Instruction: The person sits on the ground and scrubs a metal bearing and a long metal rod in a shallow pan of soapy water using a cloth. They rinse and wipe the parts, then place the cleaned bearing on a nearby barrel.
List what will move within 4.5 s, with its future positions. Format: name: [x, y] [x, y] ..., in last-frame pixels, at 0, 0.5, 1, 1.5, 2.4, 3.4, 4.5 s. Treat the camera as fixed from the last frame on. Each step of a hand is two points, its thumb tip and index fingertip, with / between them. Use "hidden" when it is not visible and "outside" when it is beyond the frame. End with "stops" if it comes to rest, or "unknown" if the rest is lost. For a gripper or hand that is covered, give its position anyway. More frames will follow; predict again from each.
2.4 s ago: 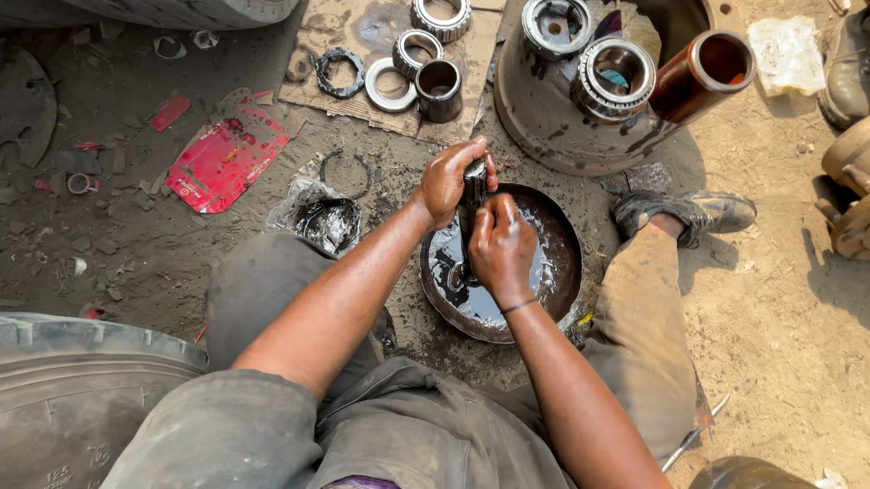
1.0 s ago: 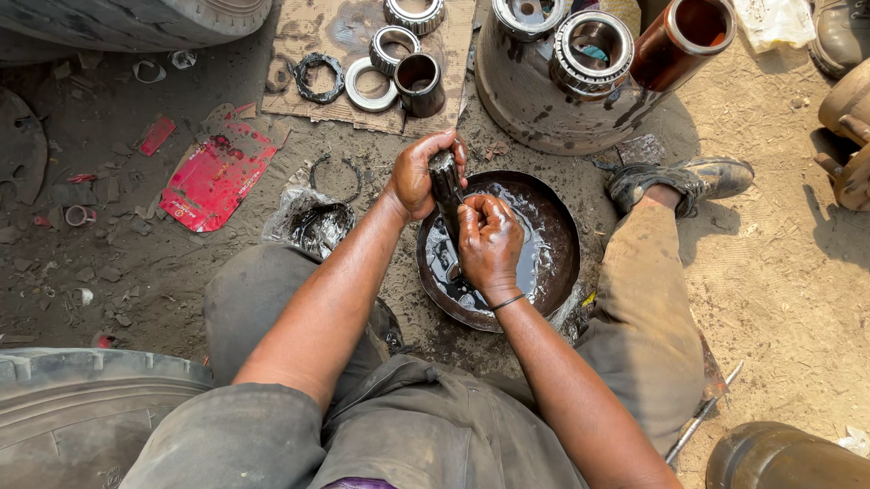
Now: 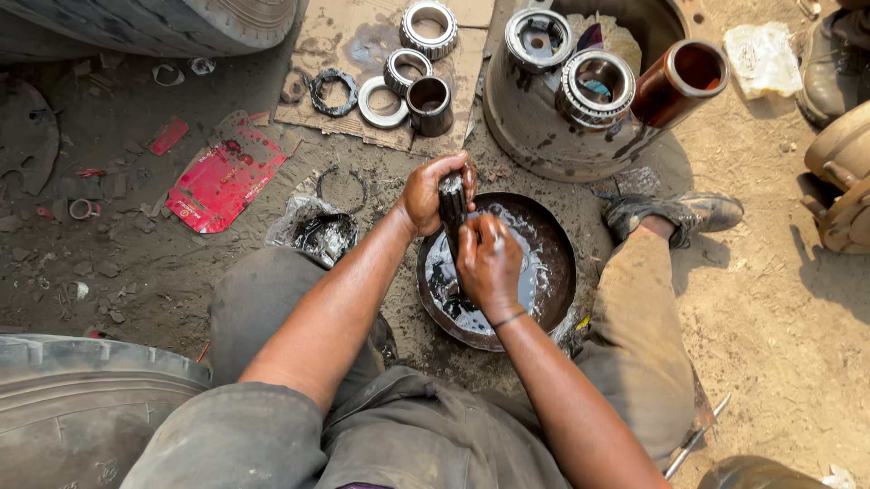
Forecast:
long dark splined metal rod: [455, 224] [453, 235] [452, 243] [443, 228] [447, 235] [449, 242] [455, 242]
left hand: [459, 152]/[466, 175] [461, 156]/[469, 170] [454, 146]/[462, 174] [448, 141]/[456, 169] [450, 143]/[458, 173] [446, 139]/[453, 168] [457, 143]/[465, 172]
right hand: [465, 218]/[471, 220] [466, 196]/[468, 198] [465, 228]/[466, 232] [457, 224]/[461, 222] [456, 218]/[463, 218] [459, 220]/[460, 220] [484, 182]/[484, 181]

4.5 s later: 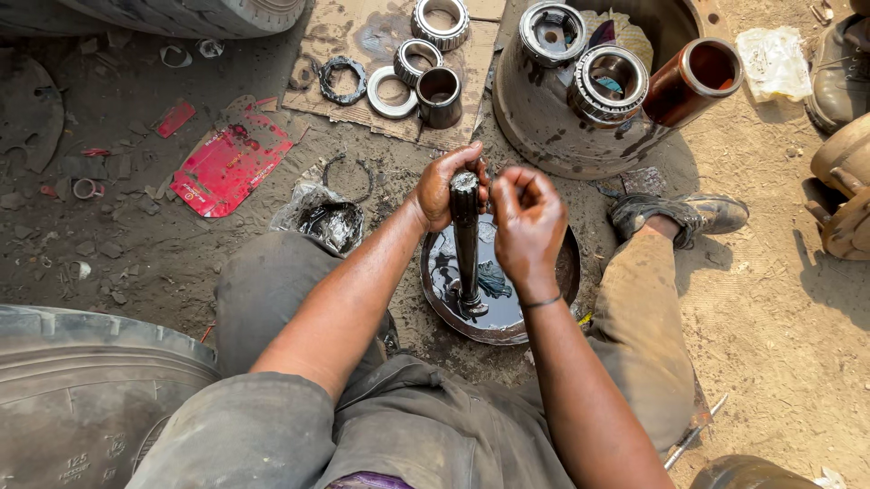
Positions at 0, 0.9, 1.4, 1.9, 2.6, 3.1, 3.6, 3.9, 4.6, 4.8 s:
long dark splined metal rod: [466, 239] [476, 235] [477, 234] [477, 232] [489, 234] [494, 242] [521, 258] [520, 251] [504, 214] [497, 217]
left hand: [473, 141]/[480, 169] [493, 152]/[501, 176] [488, 149]/[498, 174] [485, 151]/[498, 172] [491, 149]/[511, 182] [498, 159]/[518, 199] [563, 216]/[556, 240] [536, 190]/[535, 224] [495, 141]/[502, 170] [494, 145]/[504, 172]
right hand: [501, 180]/[501, 179] [503, 216]/[507, 215] [501, 222]/[503, 221] [519, 242]/[514, 235] [515, 216]/[515, 215] [519, 246]/[518, 245] [543, 263]/[541, 253] [534, 268]/[530, 260] [525, 202]/[524, 200] [521, 191]/[522, 189]

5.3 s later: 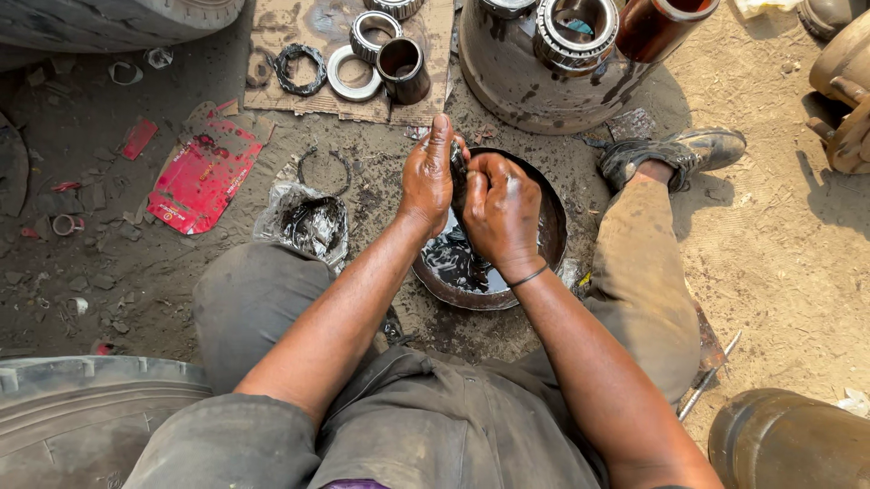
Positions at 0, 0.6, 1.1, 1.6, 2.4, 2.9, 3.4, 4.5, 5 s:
long dark splined metal rod: [459, 197] [464, 205] [462, 205] [470, 226] [477, 209] [483, 206] [487, 214] [500, 201] [501, 207]
left hand: [438, 123]/[459, 149] [445, 130]/[468, 158] [443, 129]/[466, 160] [457, 139]/[482, 167] [461, 135]/[482, 166] [462, 133]/[483, 165] [490, 137]/[496, 165] [507, 112]/[517, 142] [510, 117]/[524, 140]
right hand: [478, 174]/[476, 173] [478, 175]/[482, 187] [476, 184]/[479, 191] [491, 149]/[492, 158] [492, 194]/[493, 202] [508, 211]/[513, 217] [492, 231]/[505, 248] [529, 185]/[527, 192] [530, 161]/[536, 162]

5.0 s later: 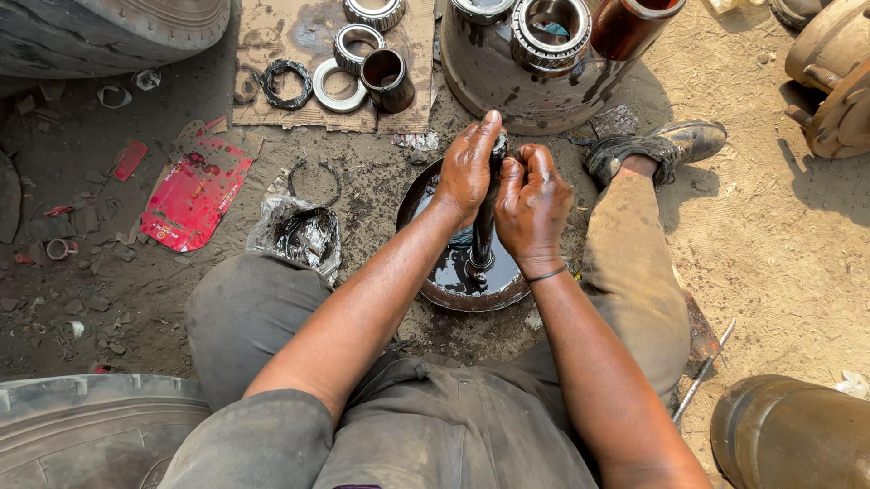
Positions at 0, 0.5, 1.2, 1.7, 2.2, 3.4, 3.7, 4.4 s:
long dark splined metal rod: [487, 206] [483, 210] [481, 199] [482, 196] [487, 196] [480, 184] [487, 192] [458, 192]
left hand: [489, 118]/[505, 139] [488, 118]/[499, 127] [492, 107]/[499, 132] [492, 104]/[496, 116] [503, 113]/[490, 115] [466, 98]/[480, 117] [473, 125]/[480, 136] [442, 132]/[452, 152]
right hand: [511, 158]/[517, 159] [504, 168]/[508, 169] [485, 245]/[473, 241] [477, 261]/[466, 251] [476, 269]/[468, 252] [492, 259]/[488, 247] [489, 251]/[487, 249] [475, 171]/[478, 169]

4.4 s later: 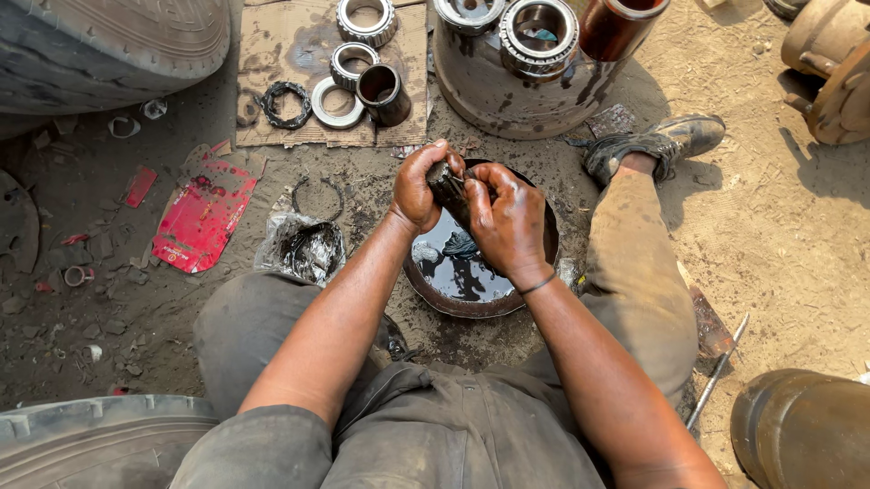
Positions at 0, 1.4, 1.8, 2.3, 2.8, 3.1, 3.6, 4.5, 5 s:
long dark splined metal rod: [457, 201] [464, 215] [469, 225] [468, 224] [462, 220] [466, 217] stops
left hand: [438, 144]/[448, 163] [454, 154]/[466, 174] [450, 152]/[463, 171] [447, 146]/[460, 166] [438, 143]/[451, 160] [444, 146]/[458, 165] [452, 151]/[468, 172] stops
right hand: [470, 180]/[473, 178] [478, 201]/[481, 195] [495, 206]/[492, 208] [491, 217]/[491, 218] [498, 216]/[495, 214] [479, 210]/[476, 201] [471, 191]/[472, 190] stops

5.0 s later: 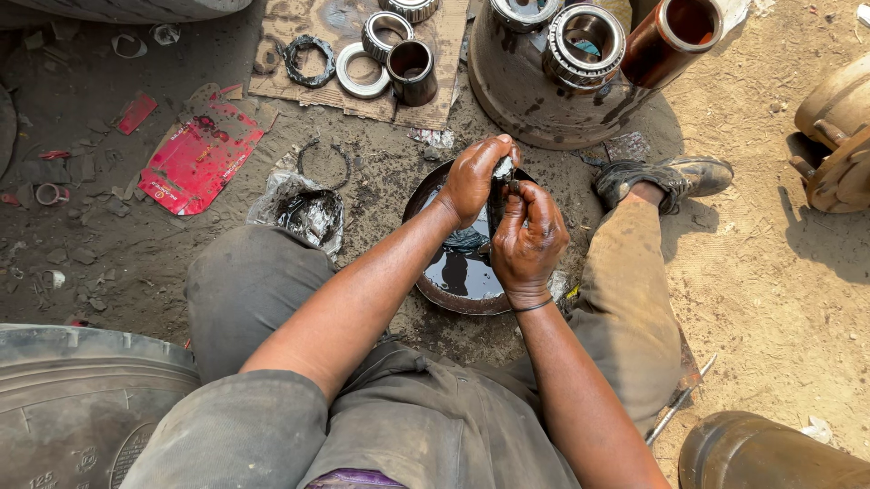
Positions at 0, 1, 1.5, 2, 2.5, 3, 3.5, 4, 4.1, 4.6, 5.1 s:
long dark splined metal rod: [498, 204] [489, 195] [491, 194] [492, 202] [507, 214] [515, 196] [503, 184] stops
left hand: [500, 140]/[513, 162] [487, 130]/[500, 156] [477, 127]/[490, 149] [477, 123]/[493, 146] [504, 149]/[517, 180] [502, 124]/[519, 149] [497, 120]/[513, 149] [489, 121]/[507, 148] stops
right hand: [516, 191]/[516, 187] [505, 193]/[504, 189] [487, 255]/[483, 253] [468, 272]/[481, 265] [514, 227]/[518, 224] [540, 188]/[547, 188] [523, 185]/[520, 183] [517, 195]/[522, 190] [516, 199]/[518, 193] [509, 236]/[493, 223] [498, 242]/[495, 228]

